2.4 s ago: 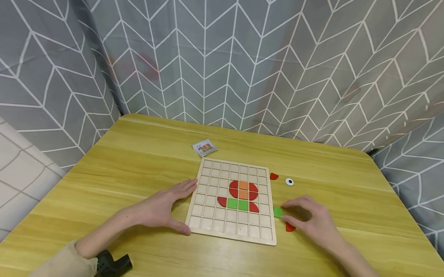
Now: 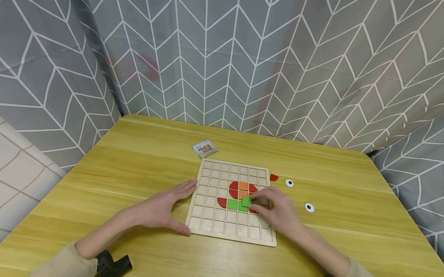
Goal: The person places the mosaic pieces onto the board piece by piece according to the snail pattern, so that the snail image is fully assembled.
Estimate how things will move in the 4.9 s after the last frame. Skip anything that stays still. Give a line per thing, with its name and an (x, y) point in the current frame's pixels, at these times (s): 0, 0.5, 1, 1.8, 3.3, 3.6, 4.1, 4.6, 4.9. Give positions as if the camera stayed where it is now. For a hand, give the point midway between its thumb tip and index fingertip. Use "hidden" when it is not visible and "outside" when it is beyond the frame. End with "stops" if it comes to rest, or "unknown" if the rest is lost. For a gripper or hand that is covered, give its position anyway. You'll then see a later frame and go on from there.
green square mosaic tile: (246, 202) (233, 198) (225, 193) stops
red quarter-circle mosaic tile: (290, 228) (290, 228) (290, 228) (290, 228) (289, 221) (288, 215) (288, 215) (284, 214) (283, 213)
right hand: (249, 206) (234, 202) (225, 197) (223, 195) (289, 225) (292, 217) (294, 220) (287, 217) (284, 216)

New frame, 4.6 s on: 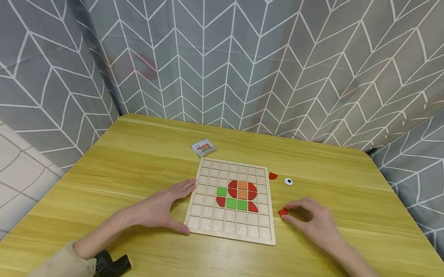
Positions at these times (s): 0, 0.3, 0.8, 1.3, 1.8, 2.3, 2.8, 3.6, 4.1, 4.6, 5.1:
red quarter-circle mosaic tile: (283, 212) (281, 212) (281, 207) (278, 203) (253, 189) (226, 184) (222, 181) stops
right hand: (286, 216) (282, 215) (282, 212) (279, 205) (252, 192) (224, 185) (219, 182) (232, 181) (275, 180) (277, 184) (279, 183)

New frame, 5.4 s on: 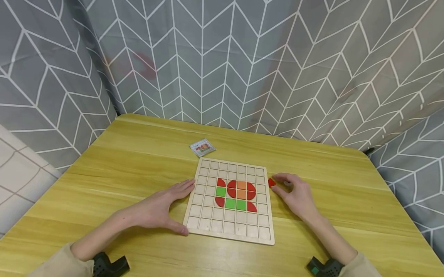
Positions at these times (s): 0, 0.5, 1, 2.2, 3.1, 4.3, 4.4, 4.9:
red quarter-circle mosaic tile: (271, 182) (272, 182) (272, 184) (240, 184) (212, 181) stops
right hand: (273, 184) (272, 184) (274, 184) (238, 185) (210, 181) (236, 182) (248, 182) (290, 182)

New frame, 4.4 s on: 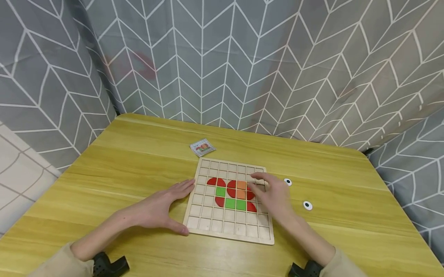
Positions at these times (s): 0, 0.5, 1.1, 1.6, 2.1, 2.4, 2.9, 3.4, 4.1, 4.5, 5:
round white eye tile: (288, 182) (288, 182) (286, 181) (286, 182) (286, 183) (285, 182) (263, 179) (231, 179) (223, 175) stops
right hand: (248, 182) (289, 182) (288, 182) (287, 183) (286, 183) (286, 183) (264, 181) (229, 181) (221, 174) stops

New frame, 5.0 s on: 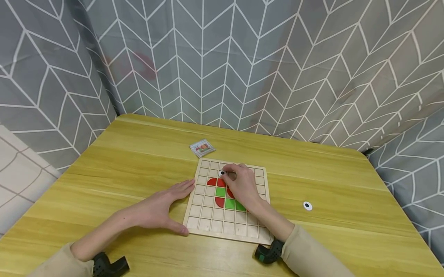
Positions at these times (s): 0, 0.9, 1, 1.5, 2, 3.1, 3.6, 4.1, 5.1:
round white eye tile: (307, 205) (307, 205) (307, 205) (307, 204) (306, 205) (305, 205) (303, 203) (264, 195) (216, 177)
right hand: (220, 174) (290, 195) (296, 198) (306, 205) (307, 207) (306, 207) (304, 205) (264, 197) (214, 178)

